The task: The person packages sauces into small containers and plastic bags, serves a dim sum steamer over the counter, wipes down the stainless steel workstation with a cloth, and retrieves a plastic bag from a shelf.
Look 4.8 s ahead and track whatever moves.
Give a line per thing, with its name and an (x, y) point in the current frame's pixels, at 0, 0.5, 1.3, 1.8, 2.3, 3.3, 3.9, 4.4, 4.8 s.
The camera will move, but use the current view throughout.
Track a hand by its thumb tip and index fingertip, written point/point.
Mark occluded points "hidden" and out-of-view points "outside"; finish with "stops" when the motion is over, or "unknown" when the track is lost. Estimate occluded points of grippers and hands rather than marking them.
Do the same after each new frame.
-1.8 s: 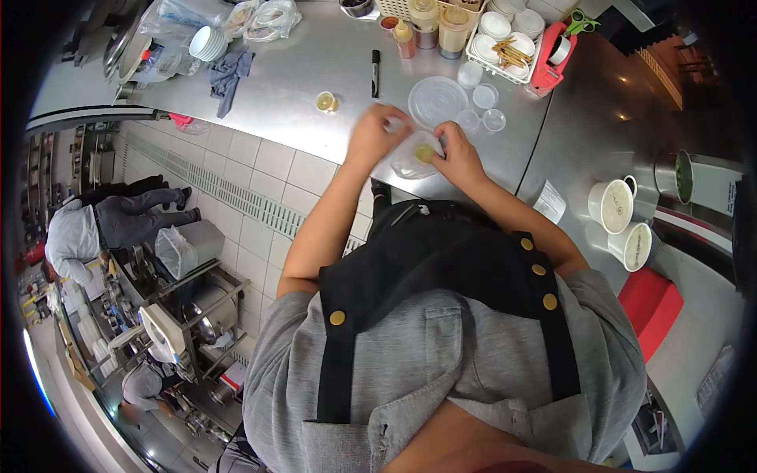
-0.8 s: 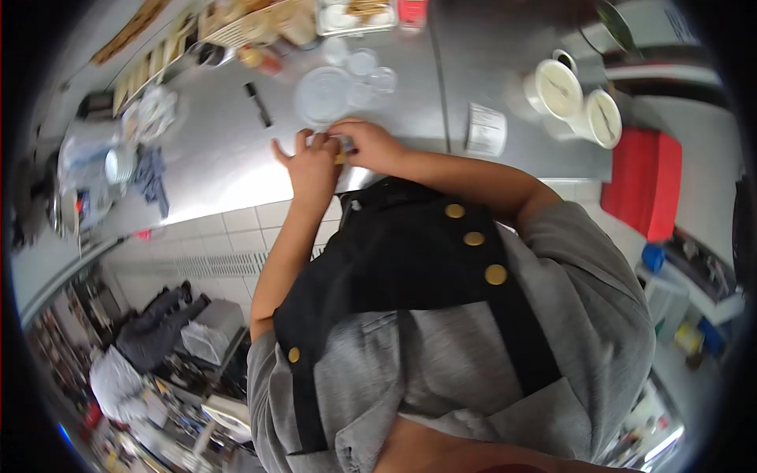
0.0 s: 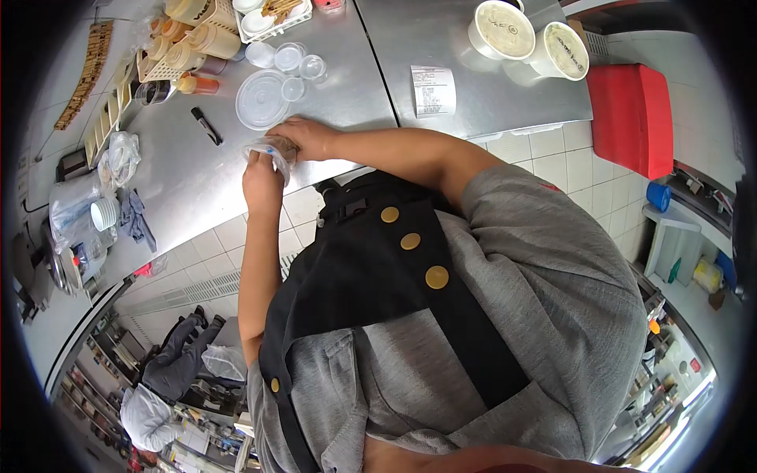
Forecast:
small clear plastic bag: (272, 153) (275, 157) (260, 166) (260, 148) (224, 135) (235, 153) (267, 180) (237, 152) (227, 182)
left hand: (273, 166)/(272, 155) (271, 179)/(274, 161) (200, 207)/(186, 173) (261, 145)/(258, 139) (277, 153)/(275, 126) (262, 163)/(256, 142) (240, 192)/(242, 189) (257, 159)/(262, 160) (217, 177)/(214, 181)
right hand: (293, 160)/(267, 134) (290, 162)/(269, 138) (292, 163)/(269, 133) (258, 166)/(253, 149) (271, 153)/(265, 140) (273, 159)/(272, 149) (291, 174)/(291, 168) (243, 146)/(249, 140) (232, 180)/(234, 161)

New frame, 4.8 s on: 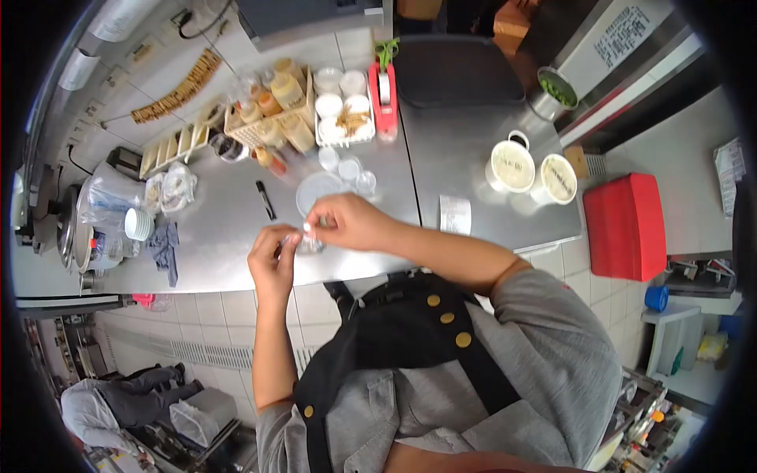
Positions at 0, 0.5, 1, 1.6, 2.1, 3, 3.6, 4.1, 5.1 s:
small clear plastic bag: (307, 241) (307, 270) (321, 255) (328, 241) (354, 242) (463, 215) (487, 206) stops
left hand: (298, 236)/(294, 238) (312, 263)/(306, 248) (340, 257)/(324, 250) (338, 216)/(333, 212) (356, 222)/(354, 214) (432, 221)/(434, 207) (414, 228)/(417, 222) (397, 251)/(407, 234) (396, 250)/(407, 235)
right hand: (311, 241)/(315, 229) (325, 272)/(322, 260) (341, 240)/(344, 235) (352, 224)/(347, 210) (369, 226)/(365, 218) (491, 202)/(493, 201) (546, 196)/(551, 192) (482, 252)/(522, 217) (503, 258)/(522, 266)

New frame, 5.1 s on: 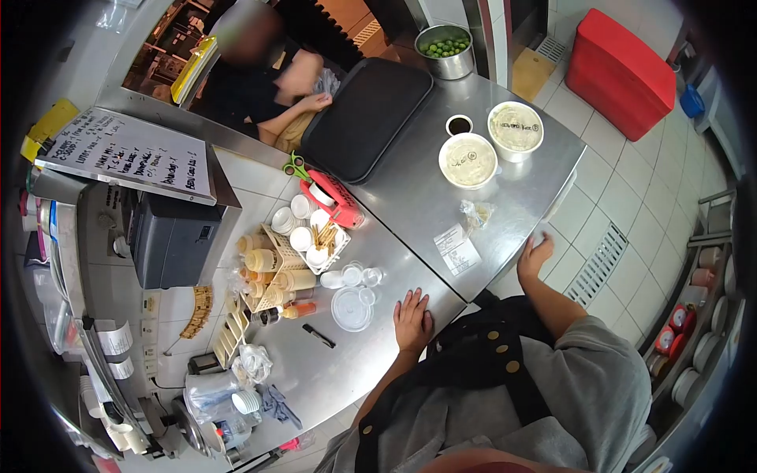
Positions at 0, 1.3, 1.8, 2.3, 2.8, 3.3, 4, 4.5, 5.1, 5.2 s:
stack of clear hinged sauce cups: hidden hidden hidden hidden hidden hidden (467, 284) (463, 298) stops
left hand: (428, 314)/(428, 297) (427, 313)/(428, 297) (426, 314)/(427, 296) (427, 313)/(427, 297) (426, 314)/(426, 297) (452, 295)/(440, 265) (471, 309)/(461, 273) (465, 314)/(458, 292) stops
right hand: (531, 237)/(553, 228) (503, 233)/(499, 220) (501, 234)/(501, 220) (503, 235)/(502, 224) (489, 232)/(491, 220) (505, 242)/(514, 226) (470, 291)/(461, 282) (464, 294)/(462, 296) stops

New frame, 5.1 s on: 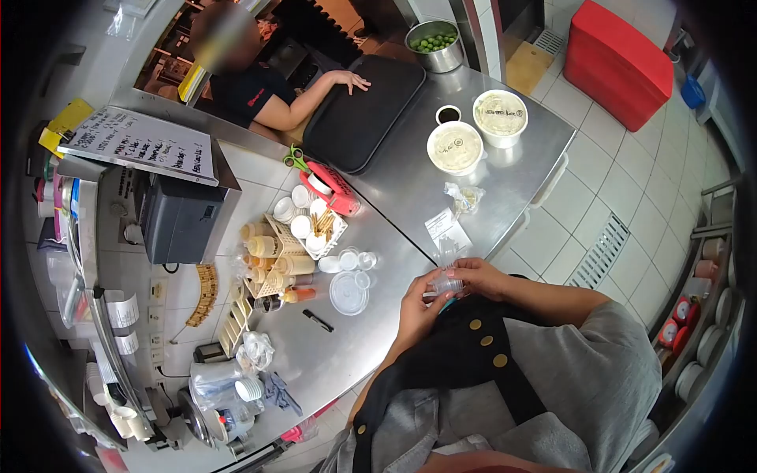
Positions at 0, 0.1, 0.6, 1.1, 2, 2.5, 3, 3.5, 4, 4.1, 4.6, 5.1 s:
stack of clear hinged sauce cups: (447, 277) (448, 276) (467, 263) (521, 220) hidden hidden hidden hidden hidden hidden hidden hidden
clear sauce cup with hinged lid: hidden hidden (432, 285) (422, 292) (411, 292) (398, 278) (391, 271) (394, 277) (383, 282) (386, 276) (384, 274) (379, 274)
squeeze bottle of brown sauce: hidden hidden hidden hidden hidden hidden hidden hidden hidden hidden (199, 302) (317, 364)
left hand: (450, 294)/(440, 271) (450, 295)/(441, 271) (443, 292)/(432, 271) (433, 296)/(424, 279) (416, 285)/(410, 273) (398, 272)/(398, 265) (374, 259)/(389, 255) (299, 269)/(303, 267) (258, 227)/(248, 225) (261, 227)/(252, 223) (208, 289)/(192, 300) (316, 365)/(289, 377)
right hand: (448, 273)/(446, 276) (449, 272)/(447, 276) (468, 261)/(462, 261) (502, 231)/(513, 226) (457, 265)/(455, 242) (414, 266)/(402, 236) (412, 255)/(411, 258) (400, 257)/(406, 260) (397, 269)/(403, 268) (400, 266)/(405, 265) (398, 264)/(400, 264) (389, 262)/(392, 262)

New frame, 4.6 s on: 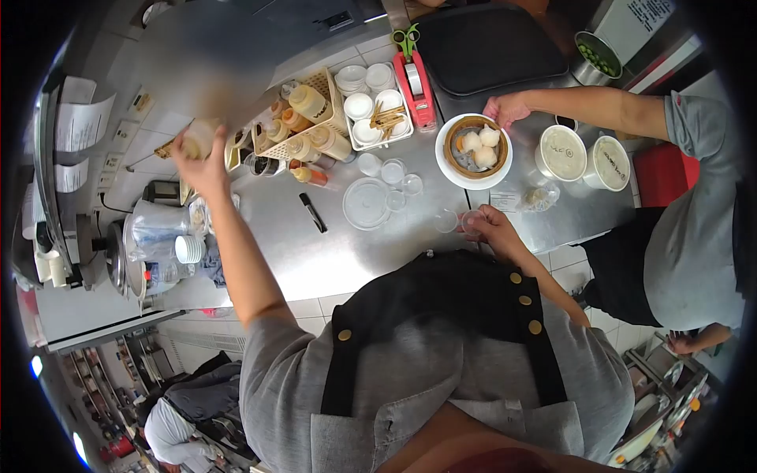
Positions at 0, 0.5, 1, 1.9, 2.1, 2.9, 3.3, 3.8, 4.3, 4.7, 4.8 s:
clear sauce cup with hinged lid: (446, 220) (436, 215) (414, 221) (415, 222) (416, 218) (425, 222) stops
squeeze bottle of brown sauce: (199, 138) (306, 273) (352, 247) (354, 246) (371, 240) (308, 237) (310, 235) stops
left hand: (223, 125)/(188, 132) (306, 274)/(263, 274) (346, 254)/(355, 225) (349, 247)/(361, 224) (362, 256)/(361, 227) (325, 230)/(289, 227) (328, 230)/(293, 224) (326, 224)/(295, 217) stops
right hand: (468, 221)/(467, 221) (456, 211)/(457, 212) (428, 211)/(433, 212) (431, 212)/(437, 212) (431, 212)/(436, 210) (457, 210)/(454, 214) (456, 209)/(454, 212) (456, 208)/(454, 211) (539, 266)/(543, 263) (531, 229)/(536, 222) (533, 233)/(539, 226)

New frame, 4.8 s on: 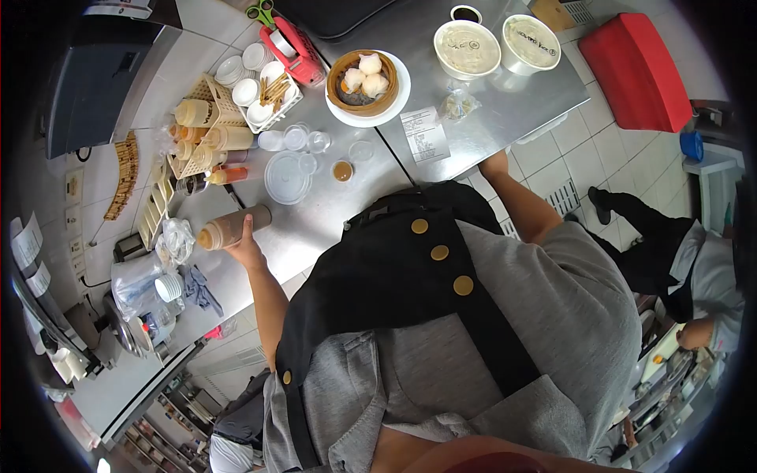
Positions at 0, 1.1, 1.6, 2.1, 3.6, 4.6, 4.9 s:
stack of clear hinged sauce cups: hidden (383, 171) (467, 170) hidden hidden hidden hidden
clear sauce cup with hinged lid: hidden hidden (373, 178) (328, 179) (214, 208) (184, 192) (187, 191)
small metal condiment spoon: hidden hidden hidden hidden (160, 185) (156, 185) (173, 196)
left hand: (251, 217)/(223, 217) (387, 191)/(369, 158) (388, 190)/(369, 167) (331, 190)/(317, 161) (170, 192)/(173, 190) (149, 189)/(150, 182) (170, 196)/(170, 188)
right hand: (473, 144)/(480, 135) (398, 168)/(394, 170) (478, 176)/(479, 176) (476, 156)/(481, 147) (209, 207)/(214, 197) (188, 186)/(194, 184) (193, 183)/(196, 180)

